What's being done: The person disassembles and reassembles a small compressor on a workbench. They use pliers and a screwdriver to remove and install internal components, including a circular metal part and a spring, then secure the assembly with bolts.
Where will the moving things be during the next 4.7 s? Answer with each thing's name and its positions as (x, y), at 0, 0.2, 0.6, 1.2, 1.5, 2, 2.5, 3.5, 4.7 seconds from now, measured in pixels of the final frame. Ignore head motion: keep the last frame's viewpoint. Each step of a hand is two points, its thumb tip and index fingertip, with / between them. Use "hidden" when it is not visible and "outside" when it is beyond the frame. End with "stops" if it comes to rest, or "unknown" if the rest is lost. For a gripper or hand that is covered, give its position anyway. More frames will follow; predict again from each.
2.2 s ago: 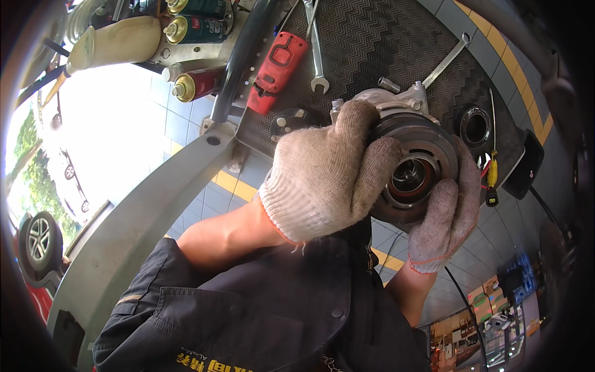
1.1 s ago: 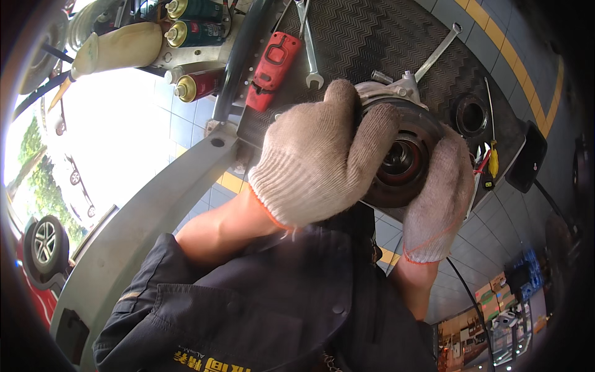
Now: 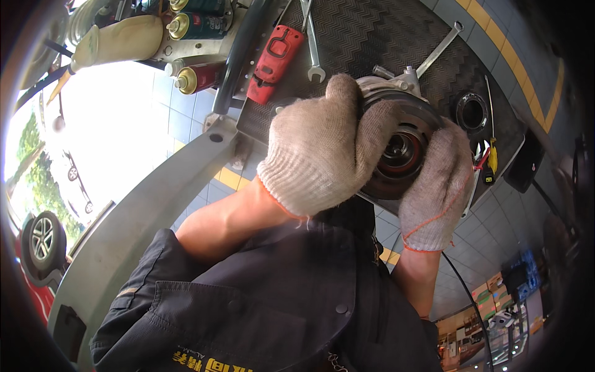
black compressor pulley: (398, 147) (401, 146) (401, 145) (401, 145) (402, 142) (401, 143) (399, 134) (383, 128) (387, 117)
left hand: (390, 123)/(361, 108) (391, 123)/(358, 106) (389, 119)/(350, 105) (392, 126)/(368, 106) (392, 119)/(352, 102) (391, 118)/(352, 101) (384, 109)/(359, 96) (376, 62)/(361, 74) (383, 55)/(368, 62)
right hand: (448, 127)/(427, 117) (443, 123)/(427, 118) (448, 121)/(431, 115) (448, 125)/(429, 117) (450, 118)/(428, 117) (448, 118)/(426, 117) (442, 109)/(424, 115) (418, 81)/(412, 86) (428, 71)/(413, 80)

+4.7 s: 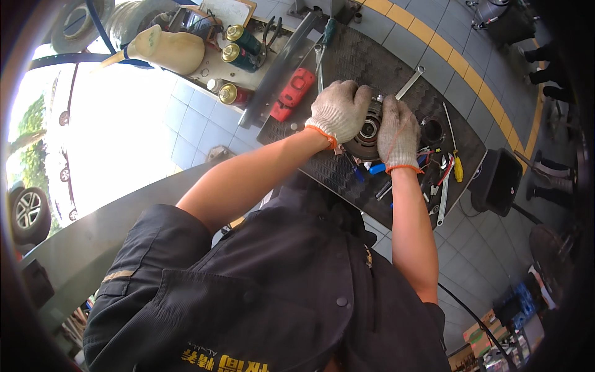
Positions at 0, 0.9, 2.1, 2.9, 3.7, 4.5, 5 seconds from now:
black compressor pulley: (367, 130) (382, 129) (384, 132) (344, 102) hidden (378, 132) (386, 129)
left hand: (364, 88)/(355, 96) (369, 157)/(369, 98) (371, 156)/(372, 98) (350, 143)/(348, 86) (337, 129)/(335, 82) (365, 154)/(365, 92) (368, 156)/(368, 96)
right hand: (391, 95)/(385, 107) (370, 146)/(383, 107) (377, 167)/(377, 92) (332, 136)/(381, 104) (341, 130)/(329, 93) (387, 157)/(360, 100) (374, 142)/(412, 106)

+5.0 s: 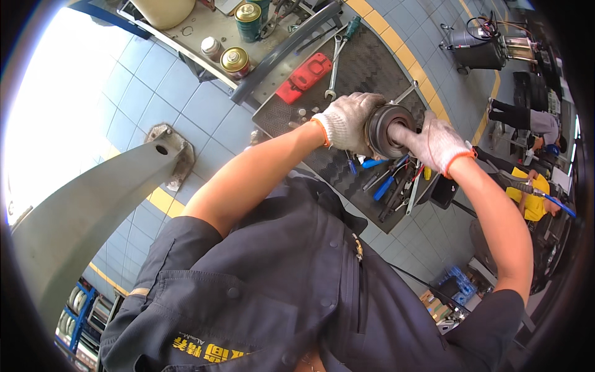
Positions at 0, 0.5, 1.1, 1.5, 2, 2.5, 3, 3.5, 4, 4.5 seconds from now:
black compressor pulley: (390, 131) (390, 131) (376, 130) (393, 132) stops
blue-handled forked pry tool: hidden hidden hidden hidden hidden hidden (417, 199) (387, 181) (375, 178) (440, 244)
left hand: (374, 152)/(382, 99) (372, 153)/(383, 99) (378, 155)/(381, 99) (374, 153)/(384, 100) (370, 154)/(381, 100) (380, 103)/(381, 97) (376, 101)/(377, 97) (301, 102)/(304, 96) (288, 133)/(293, 124) (358, 161)/(378, 146)
right hand: (391, 143)/(418, 117) (389, 161)/(404, 97) (390, 149)/(366, 142) (406, 145)/(437, 134) (397, 157)/(420, 125) (405, 124)/(406, 111) (397, 126)/(408, 117) (378, 184)/(380, 183) (381, 169)/(378, 172) (451, 254)/(458, 231)

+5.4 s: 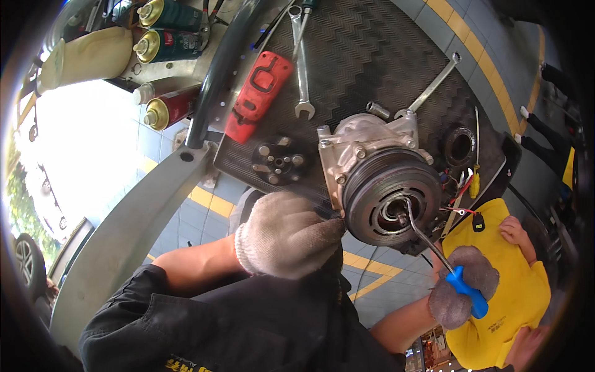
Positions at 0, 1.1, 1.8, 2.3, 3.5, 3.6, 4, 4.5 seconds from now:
round metal clutch plate: (278, 161) (254, 189) (272, 242) (289, 237) (320, 268) stops
blue-handled forked pry tool: (452, 274) (475, 264) (471, 282) (446, 288) (438, 280) (438, 279) (440, 287) (442, 292)
left hand: (327, 241)/(338, 226) (213, 166)/(279, 153) (225, 203)/(316, 210) (223, 206)/(333, 197) (297, 321)/(365, 230) (296, 322)/(366, 230) (286, 321)/(371, 233) (288, 322)/(374, 232)
right hand: (489, 300)/(486, 275) (475, 308)/(481, 272) (473, 324)/(477, 290) (449, 324)/(453, 292) (443, 304)/(447, 284) (444, 303)/(447, 284) (445, 303)/(446, 290) (447, 303)/(447, 293)

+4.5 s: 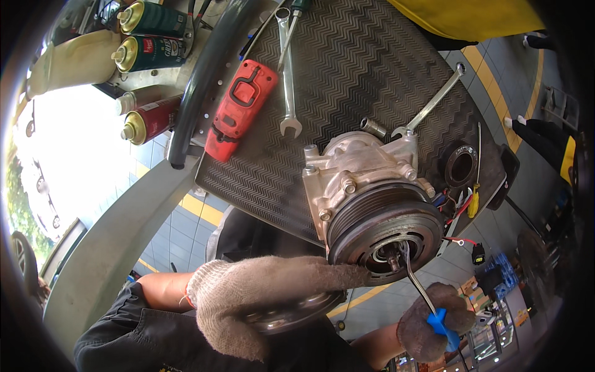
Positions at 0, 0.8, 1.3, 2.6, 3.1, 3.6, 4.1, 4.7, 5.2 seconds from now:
round metal clutch plate: (296, 313) (292, 324) (302, 318) (370, 216) (378, 245) (359, 257) (329, 218) (317, 209) (262, 187)
blue-handled forked pry tool: (435, 315) (434, 317) (431, 331) (444, 286) (468, 286) (476, 292) (439, 326) (423, 329) (409, 328)
left hand: (264, 362)/(361, 273) (261, 361)/(346, 280) (283, 361)/(356, 278) (337, 301)/(388, 240) (239, 322)/(328, 293) (145, 241)/(205, 277) (116, 162)/(148, 238) (125, 266)/(115, 157) (142, 282)/(148, 132)
right hand: (438, 331)/(440, 319) (443, 338)/(436, 321) (450, 340)/(440, 321) (448, 314)/(454, 275) (460, 313)/(473, 296) (460, 325)/(475, 309) (443, 361)/(447, 331) (423, 365)/(434, 334) (407, 363)/(417, 332)

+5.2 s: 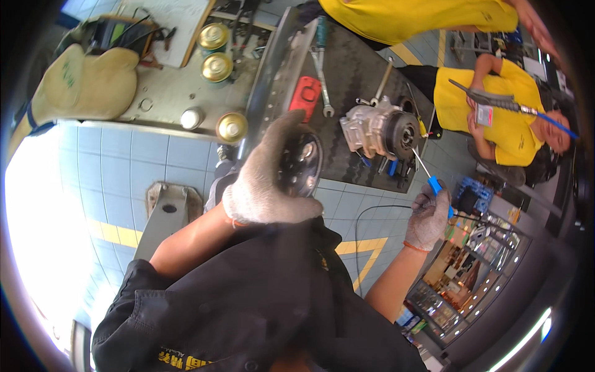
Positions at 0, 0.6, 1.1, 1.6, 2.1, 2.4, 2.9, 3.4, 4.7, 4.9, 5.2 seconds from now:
round metal clutch plate: (299, 165) (319, 166) hidden hidden hidden hidden hidden (326, 156) stops
blue-handled forked pry tool: (431, 179) (425, 187) (408, 167) (402, 159) (413, 161) (410, 165) (395, 164) hidden hidden hidden hidden
left hand: (318, 213)/(296, 110) (324, 182)/(325, 141) (317, 167)/(320, 135) (316, 162)/(318, 130) (317, 165)/(317, 136) (326, 165)/(318, 137) (334, 177)/(338, 140) (148, 116)/(149, 116) (152, 91)/(152, 95) (150, 86)/(157, 88) (157, 101)/(157, 97)
right hand: (446, 191)/(436, 181) (443, 199)/(432, 188) (426, 176)/(414, 167) (423, 162)/(411, 154) (410, 167)/(417, 155) (417, 172)/(415, 161) (387, 157)/(393, 146) (378, 158)/(385, 154) (384, 190)/(399, 179) (383, 198)/(398, 187) (378, 198)/(391, 186)

